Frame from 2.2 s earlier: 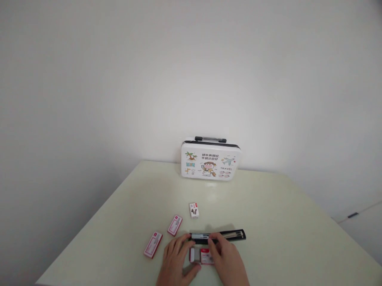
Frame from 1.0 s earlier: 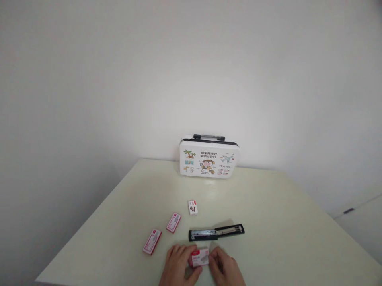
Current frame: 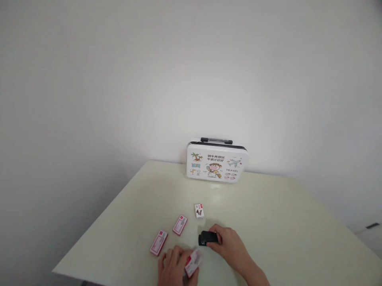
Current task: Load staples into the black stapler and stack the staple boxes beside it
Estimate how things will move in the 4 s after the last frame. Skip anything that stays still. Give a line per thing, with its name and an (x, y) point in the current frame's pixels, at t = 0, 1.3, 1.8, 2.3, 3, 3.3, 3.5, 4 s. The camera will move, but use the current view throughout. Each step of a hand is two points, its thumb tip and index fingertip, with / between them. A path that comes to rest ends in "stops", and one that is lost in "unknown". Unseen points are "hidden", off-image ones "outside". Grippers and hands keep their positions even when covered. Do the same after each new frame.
black stapler: (209, 238) (205, 228) (166, 230) (161, 225) stops
red and white staple box: (193, 263) hidden hidden (150, 233) stops
pink-bordered staple box: (180, 225) (189, 213) (155, 217) (148, 213) stops
small white box with stapler picture: (199, 211) (197, 215) (161, 218) (155, 214) stops
left hand: (194, 266)/(192, 250) (196, 230)/(196, 214) (157, 231)/(160, 217) (194, 245)/(195, 226) (204, 251)/(204, 230) unknown
right hand: (211, 244)/(209, 237) (201, 221)/(204, 223) (165, 226)/(167, 222) (217, 249)/(220, 230) (220, 257)/(224, 236) stops

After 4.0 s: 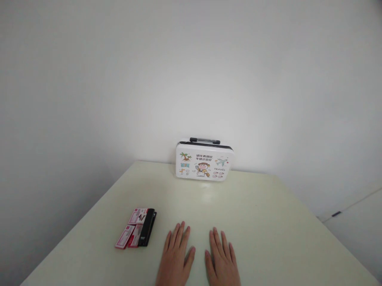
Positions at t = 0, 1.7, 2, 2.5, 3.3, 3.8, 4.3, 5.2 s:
black stapler: (147, 227) (147, 227) (147, 227) (148, 224) (190, 234) (197, 225) stops
red and white staple box: (135, 235) (135, 235) (135, 235) (135, 235) (135, 235) (135, 235) (153, 241) (191, 252)

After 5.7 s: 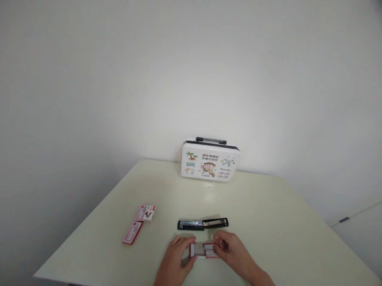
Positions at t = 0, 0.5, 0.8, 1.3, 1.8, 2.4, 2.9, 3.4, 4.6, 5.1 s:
black stapler: (203, 224) (203, 224) (204, 226) (207, 233) (209, 232) (203, 234) (194, 238) (223, 238) (206, 243) (207, 245)
red and white staple box: (204, 250) (209, 255) (205, 254) (205, 254) (205, 254) (205, 254) (205, 254) (180, 247) (196, 249) hidden
pink-bordered staple box: (133, 232) (133, 232) (133, 232) (133, 232) (133, 232) (133, 232) (133, 232) (133, 232) (183, 248) (197, 253)
left hand: (193, 259)/(197, 239) (195, 249)/(200, 243) (189, 236)/(189, 227) (195, 245)/(194, 235) (195, 245)/(195, 235) (196, 246)/(195, 236) (192, 242)/(193, 234) (175, 261)/(193, 237) (182, 263)/(186, 238) (173, 225)/(174, 213)
right hand: (217, 245)/(215, 247) (214, 265)/(209, 252) (202, 243)/(199, 240) (198, 239)/(196, 238) (210, 245)/(208, 243) (206, 231)/(211, 228) (197, 245)/(196, 237) (219, 230)/(219, 228) (207, 240)/(204, 233) (206, 242)/(205, 234)

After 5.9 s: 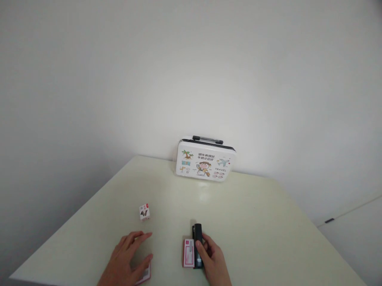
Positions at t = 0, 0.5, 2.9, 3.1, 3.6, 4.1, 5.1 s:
black stapler: (198, 245) (198, 245) (258, 235) stops
pink-bordered staple box: (144, 274) (148, 253) (253, 241) stops
right hand: (199, 243)/(197, 235) (199, 243)/(197, 235) (264, 251)/(265, 227) (251, 242)/(249, 225) (196, 249)/(199, 229) unknown

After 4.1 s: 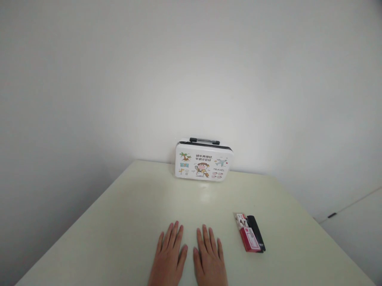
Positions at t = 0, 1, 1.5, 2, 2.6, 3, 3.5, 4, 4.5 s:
black stapler: (256, 233) (256, 233) (256, 233) (256, 233) (203, 234) (199, 240) (201, 242) stops
pink-bordered staple box: (251, 238) (251, 238) (251, 238) (251, 238) (193, 242) (174, 243) (159, 224) (167, 219) (169, 220)
small white box with stapler picture: (242, 220) (242, 220) (242, 220) (242, 220) (193, 222) (177, 220) stops
left hand: (184, 248)/(185, 227) (184, 247)/(185, 227) (184, 248)/(185, 228) (183, 247)/(184, 227) (183, 242)/(182, 226) (174, 242)/(172, 228) (162, 226)/(159, 217) (169, 220)/(166, 214) (173, 246)/(173, 232)

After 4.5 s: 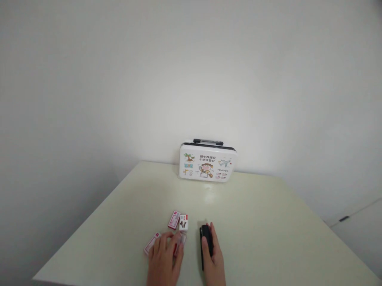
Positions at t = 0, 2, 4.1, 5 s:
black stapler: (207, 244) (214, 238) stops
red and white staple box: (180, 241) (204, 257) (206, 272) (201, 270)
left hand: (178, 245)/(178, 231) (191, 266)/(193, 248) outside/(198, 268) (194, 263)/(192, 241)
right hand: (204, 239)/(211, 225) (217, 249)/(219, 264) (220, 268)/(224, 283) (199, 239)/(197, 237)

